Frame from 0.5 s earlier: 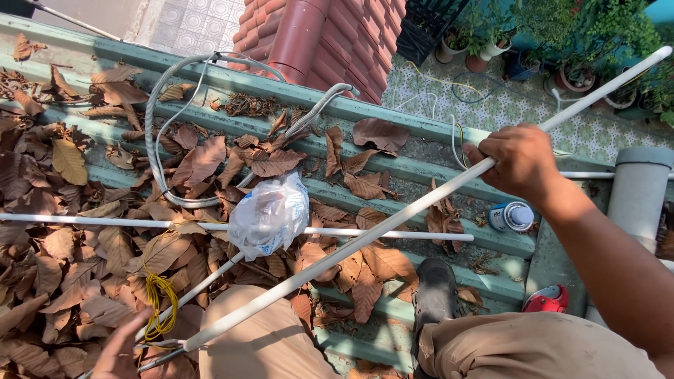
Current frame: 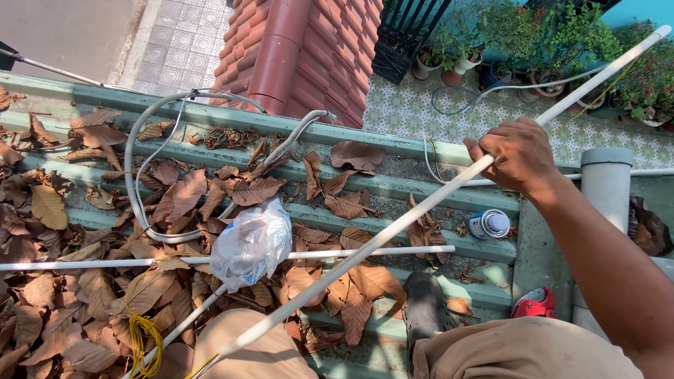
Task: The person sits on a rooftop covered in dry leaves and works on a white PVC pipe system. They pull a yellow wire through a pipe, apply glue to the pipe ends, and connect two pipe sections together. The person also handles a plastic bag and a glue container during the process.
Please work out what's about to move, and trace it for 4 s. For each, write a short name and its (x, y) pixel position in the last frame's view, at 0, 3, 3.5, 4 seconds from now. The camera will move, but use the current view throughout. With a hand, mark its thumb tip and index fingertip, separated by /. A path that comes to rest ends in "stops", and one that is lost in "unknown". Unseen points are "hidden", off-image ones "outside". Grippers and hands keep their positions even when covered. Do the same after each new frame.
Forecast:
white PVC pipe with bent end: (432, 200) (414, 208) (334, 232) (353, 179)
yellow and white wires: (145, 342) hidden hidden outside
right hand: (470, 143)/(494, 163) (475, 137)/(500, 165) (423, 170)/(450, 193) (469, 142)/(492, 168)

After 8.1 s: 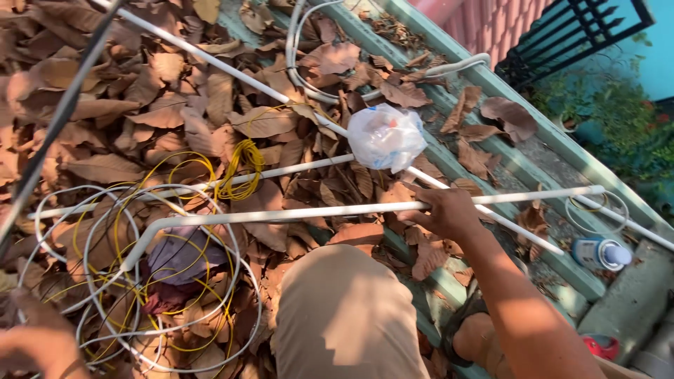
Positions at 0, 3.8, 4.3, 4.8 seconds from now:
white PVC pipe with bent end: (358, 210) (365, 108) (389, 126) (389, 126)
long straight white PVC pipe: (627, 222) (627, 222) (627, 222) outside
yellow and white wires: (147, 274) (321, 163) stops
left hand: (26, 280)/(16, 299) (372, 185)/(375, 180) unknown
right hand: (404, 221)/(421, 207) (445, 138)/(443, 125) (635, 136)/(631, 118) (585, 209)/(592, 198)

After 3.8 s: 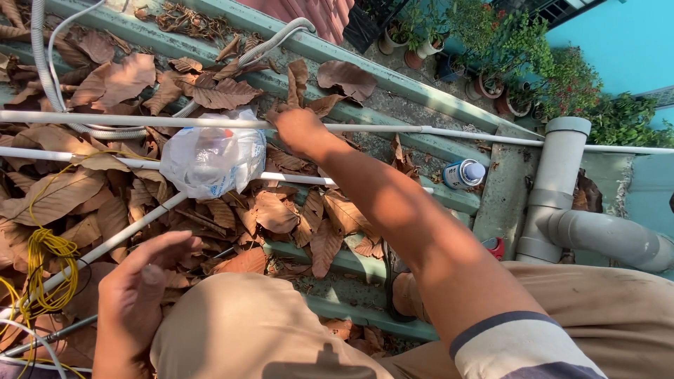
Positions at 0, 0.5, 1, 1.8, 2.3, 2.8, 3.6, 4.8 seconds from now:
white PVC pipe with bent end: (200, 122) (238, 130) (238, 130) (227, 135) (230, 139) (247, 138) (210, 99) (239, 108)
long straight white PVC pipe: (527, 142) (527, 142) (624, 138) (613, 128) (573, 117) (454, 138) (488, 132) (502, 129)
right hand: (280, 135)/(273, 121) (430, 81)/(423, 61) (439, 144)/(441, 131) (443, 139)/(448, 133) (472, 134)/(475, 129) (463, 148)/(464, 141) (466, 132)/(464, 131) (471, 138)/(467, 139)

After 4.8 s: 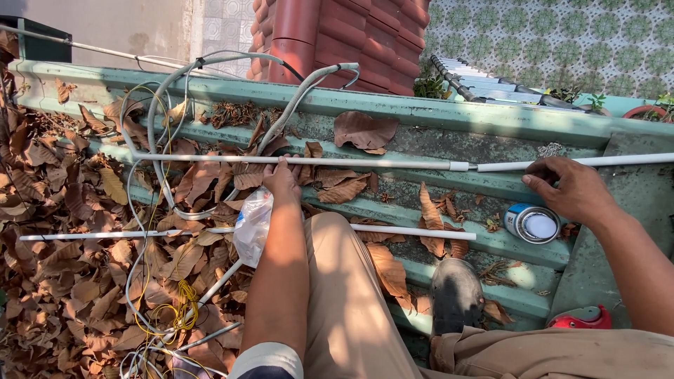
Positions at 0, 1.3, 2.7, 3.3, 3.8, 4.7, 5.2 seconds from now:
white PVC pipe with bent end: (290, 160) (319, 164) (326, 164) stops
long straight white PVC pipe: (584, 162) outside stops
blue and white glue can: (531, 223) (525, 222) (465, 236) (465, 226) (462, 221) (462, 215) (466, 215)
white glue cap with brush: (540, 225) (531, 224) (491, 235) (495, 221) (501, 224) (508, 232) (500, 224)
left hand: (281, 157)/(277, 160) (384, 170)/(375, 160) (466, 262)/(476, 219) (468, 252)/(477, 210) (465, 252)/(475, 208) (467, 243)/(474, 205) (469, 244)/(479, 200)
right hand: (526, 180)/(529, 175) (526, 236)/(540, 216) (498, 246)/(490, 223) (503, 233)/(493, 207) (509, 240)/(499, 210) (510, 243)/(510, 214) (499, 234)/(502, 206)

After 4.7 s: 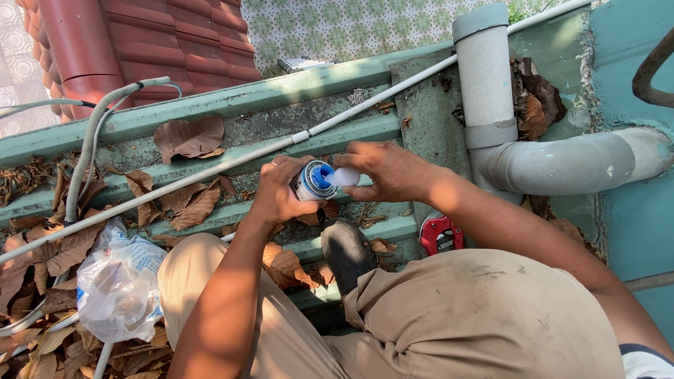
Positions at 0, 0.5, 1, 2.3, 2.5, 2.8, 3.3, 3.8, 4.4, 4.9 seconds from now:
long straight white PVC pipe: (448, 62) (448, 62) (448, 62) (448, 62) (448, 62) (419, 30) (403, 35) (406, 28) (406, 27) (406, 13)
white glue cap with brush: (345, 177) (338, 173) (343, 172) (392, 138) (391, 140) (382, 149) (346, 136) (347, 148) (352, 144) (327, 124)
left hand: (322, 202)/(313, 166) (329, 203)/(319, 160) (327, 193)/(319, 154) (308, 151)/(315, 137) (340, 107)/(341, 103) (350, 118)/(341, 110) (357, 101)/(346, 111) (356, 97)/(348, 112) (363, 89)/(350, 111) (374, 70)/(354, 104)
right hand: (346, 185)/(335, 160) (337, 181)/(329, 157) (340, 181)/(338, 155) (394, 135)/(393, 126) (392, 137)/(390, 128) (383, 148)/(384, 134) (343, 142)/(351, 119) (344, 152)/(352, 137) (351, 148)/(354, 134) (338, 129)/(326, 102)

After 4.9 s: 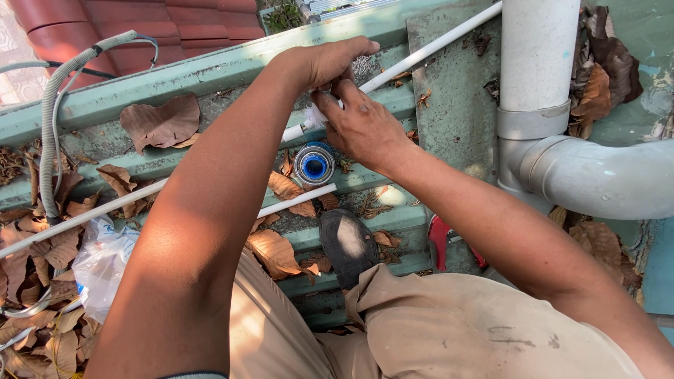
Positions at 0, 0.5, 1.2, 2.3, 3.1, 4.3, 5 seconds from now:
white PVC pipe with bent end: (116, 204) (116, 204) (116, 204) (116, 204) (116, 204) (101, 229) (72, 234)
long straight white PVC pipe: (405, 63) (408, 63) (394, 70) (421, 83) (417, 34) (388, 46) (346, 84)
blue and white glue can: (314, 164) (314, 164) (308, 165) (350, 158) (361, 152) stops
white glue cap with brush: (319, 114) (329, 122) (310, 165) (351, 159) (362, 153) stops
left hand: (378, 49)/(351, 97) (373, 47)/(352, 91) (367, 51)/(351, 96) (354, 53)/(356, 93) (267, 116)/(257, 102) (251, 141)/(246, 175) (216, 176)/(200, 177)
right hand: (332, 125)/(315, 91) (344, 135)/(328, 104) (323, 181)/(312, 159) (346, 186)/(342, 134) (353, 91)/(367, 73) (355, 101)/(366, 80) (368, 96)/(375, 80)

